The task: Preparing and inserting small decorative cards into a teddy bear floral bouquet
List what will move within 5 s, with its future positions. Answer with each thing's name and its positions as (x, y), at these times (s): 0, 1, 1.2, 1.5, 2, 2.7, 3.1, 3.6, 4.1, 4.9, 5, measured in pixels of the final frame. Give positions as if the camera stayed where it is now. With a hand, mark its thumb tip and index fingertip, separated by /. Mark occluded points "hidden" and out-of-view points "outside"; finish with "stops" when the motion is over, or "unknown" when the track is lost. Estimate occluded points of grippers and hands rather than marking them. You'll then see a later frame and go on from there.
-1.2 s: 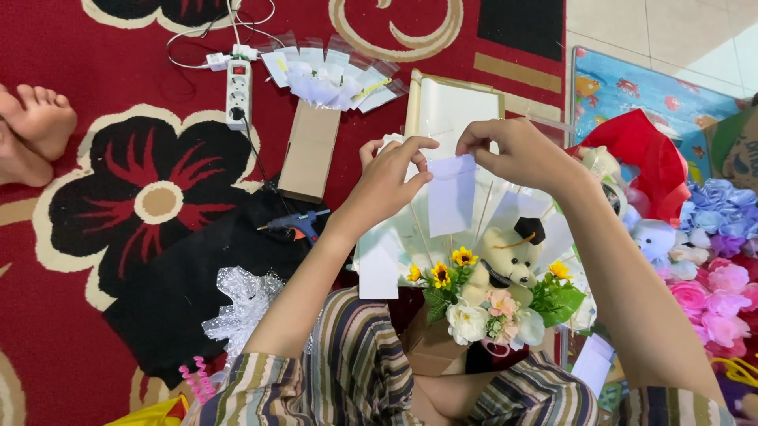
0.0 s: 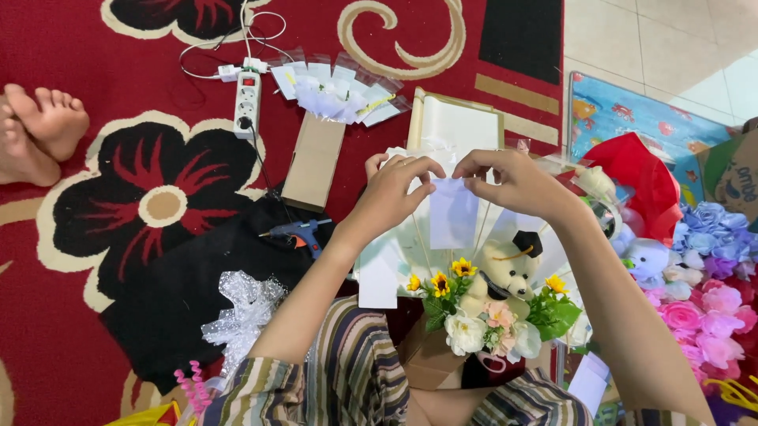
white paper card: (454, 214) (454, 236) stops
white paper card: (378, 277) (378, 277) (378, 277) (378, 277) (378, 277) (378, 288) (393, 298) outside outside (710, 328) (699, 326)
left hand: (431, 190)/(442, 177) (438, 188)/(438, 183) (439, 189)/(438, 183) (432, 186)/(433, 168) (367, 259)/(353, 243) (370, 287)/(353, 279) (364, 293)/(366, 294) outside/(535, 425) (690, 423)/(673, 399) (670, 270)/(663, 243) (675, 271)/(648, 245)
right hand: (466, 185)/(454, 182) (448, 164)/(450, 201) (445, 165)/(451, 201) (453, 193)/(462, 202) (501, 188)/(499, 167) (538, 379)/(525, 369) (551, 392)/(538, 381) outside/(582, 398) (647, 406)/(653, 395) (665, 292)/(638, 251) (662, 290)/(639, 253)

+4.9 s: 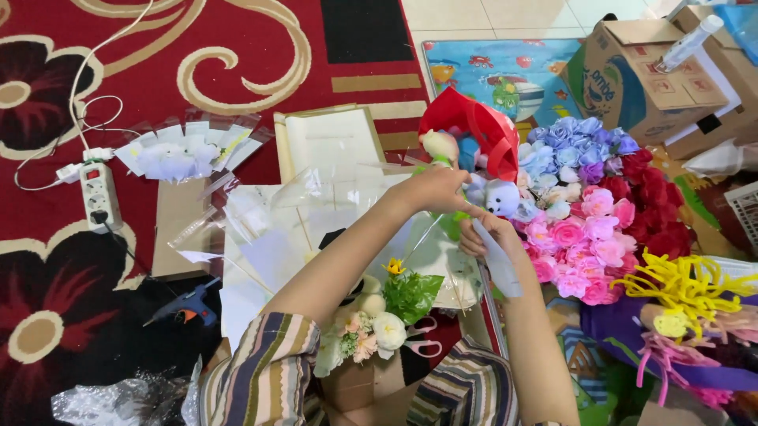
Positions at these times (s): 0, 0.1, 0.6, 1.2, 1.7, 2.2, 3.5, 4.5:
white paper card: (497, 257) (495, 258) (499, 222) (496, 187) (486, 195) (476, 192) (446, 211) (430, 237)
left hand: (474, 210)/(471, 185) (481, 209)/(465, 190) (454, 201)/(455, 196) (457, 201)/(458, 196) (459, 202)/(451, 190) (459, 204)/(444, 187) stops
right hand: (478, 232)/(448, 202) (480, 230)/(454, 202) (525, 206)/(524, 197) (524, 194)/(530, 185) (512, 193)/(513, 184) (505, 180)/(500, 172) (469, 198)/(460, 183) (487, 187)/(458, 203)

